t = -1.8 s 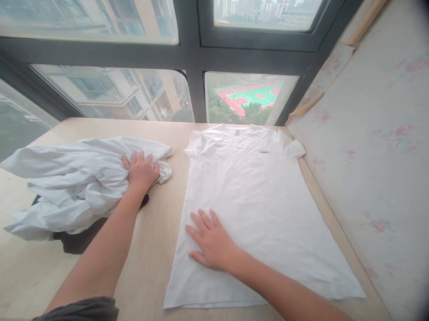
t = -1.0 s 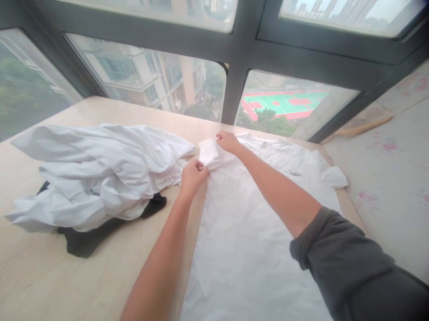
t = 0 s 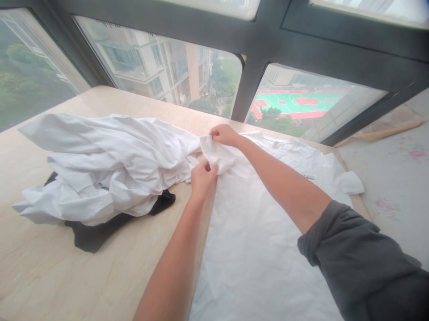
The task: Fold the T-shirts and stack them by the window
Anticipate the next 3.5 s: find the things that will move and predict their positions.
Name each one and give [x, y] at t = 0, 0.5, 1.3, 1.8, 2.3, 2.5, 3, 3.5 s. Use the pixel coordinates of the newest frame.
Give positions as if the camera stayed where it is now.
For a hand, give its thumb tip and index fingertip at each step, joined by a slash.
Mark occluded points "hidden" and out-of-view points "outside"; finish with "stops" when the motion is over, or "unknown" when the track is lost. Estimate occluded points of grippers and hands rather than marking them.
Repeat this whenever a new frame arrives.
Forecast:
white short-sleeved T-shirt: [269, 230] [273, 232] [271, 229] [272, 230] [270, 229] [257, 224] [265, 227] [267, 228]
left hand: [217, 165]/[215, 167] [221, 174]/[228, 173] [219, 175]/[225, 175] [228, 175]/[236, 170] [231, 177]/[235, 169] [233, 177]/[235, 170] [276, 186]/[281, 179] [318, 192]/[321, 180]
right hand: [217, 139]/[211, 140] [263, 158]/[253, 159] [237, 135]/[234, 133] [240, 156]/[234, 148] [343, 169]/[347, 164] [354, 176]/[351, 170] [344, 195]/[334, 190] [348, 197]/[340, 187]

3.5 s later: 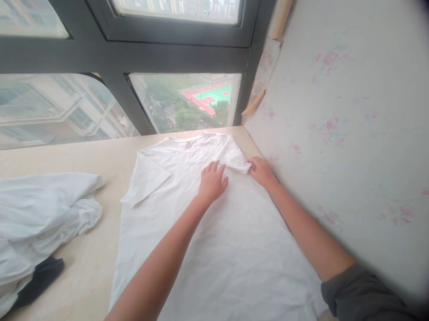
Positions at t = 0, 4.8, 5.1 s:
white short-sleeved T-shirt: [211, 227] [214, 239] [214, 238]
left hand: [226, 178]/[227, 166] outside outside
right hand: [253, 169]/[246, 164] [183, 169]/[189, 161] [193, 174]/[190, 165]

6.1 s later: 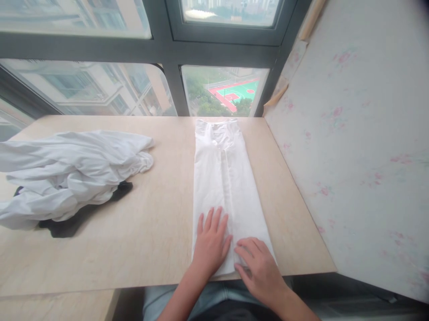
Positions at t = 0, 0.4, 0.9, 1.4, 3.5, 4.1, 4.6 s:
left hand: [228, 235]/[228, 217] [229, 236]/[229, 216] [227, 235]/[228, 217] [245, 255]/[246, 230] unknown
right hand: [241, 263]/[234, 254] [248, 260]/[234, 261] [250, 264]/[238, 267] [225, 156]/[223, 149] [223, 132]/[225, 125] [208, 163]/[205, 151] [238, 239]/[231, 220]

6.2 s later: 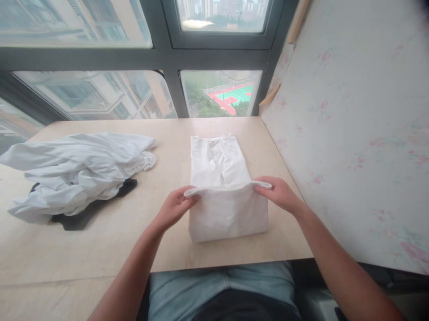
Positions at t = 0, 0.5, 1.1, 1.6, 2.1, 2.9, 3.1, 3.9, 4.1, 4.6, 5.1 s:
white short-sleeved T-shirt: [225, 192] [223, 184] [222, 182] [220, 180] [220, 182] [220, 195] [220, 184] [218, 186] [218, 186] [218, 186] [215, 188]
left hand: [198, 197]/[200, 199] [195, 178]/[193, 182] [195, 194]/[194, 183] [206, 233]/[209, 219] [189, 224]/[200, 219] [183, 193]/[184, 195] [190, 166]/[190, 169] [213, 195]/[210, 180] [213, 195]/[209, 181] [211, 175]/[205, 165] [182, 184]/[182, 178]
right hand: [255, 189]/[250, 186] [247, 169]/[245, 165] [252, 185]/[246, 177] [258, 220]/[245, 214] [264, 210]/[250, 208] [262, 175]/[257, 172] [244, 155]/[242, 155] [227, 187]/[227, 175] [227, 188]/[228, 175] [228, 171]/[230, 161] [231, 187]/[229, 175]

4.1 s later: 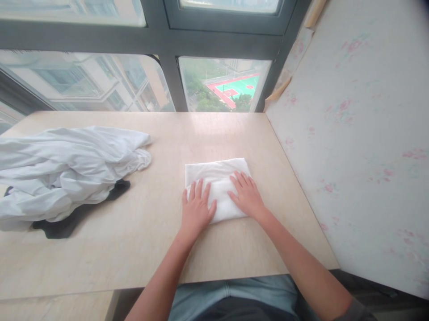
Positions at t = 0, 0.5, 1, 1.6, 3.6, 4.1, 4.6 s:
white short-sleeved T-shirt: [219, 190] [219, 190] [216, 191] [241, 163] [259, 144] stops
left hand: [214, 200]/[210, 184] [212, 177]/[206, 165] [181, 188]/[180, 180] [184, 191]/[187, 186] [76, 144]/[72, 159] unknown
right hand: [230, 191]/[230, 178] [230, 173]/[232, 162] [234, 192]/[232, 179] [253, 166]/[253, 158] [232, 206]/[224, 200] stops

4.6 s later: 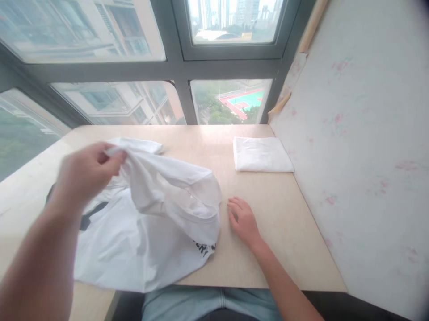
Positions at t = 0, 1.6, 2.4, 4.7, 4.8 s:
white sleeveless shirt with black lettering: hidden [165, 235] [167, 258] [180, 228] [183, 232]
right hand: [231, 212]/[225, 206] [263, 165]/[270, 168] [277, 175]/[279, 176] unknown

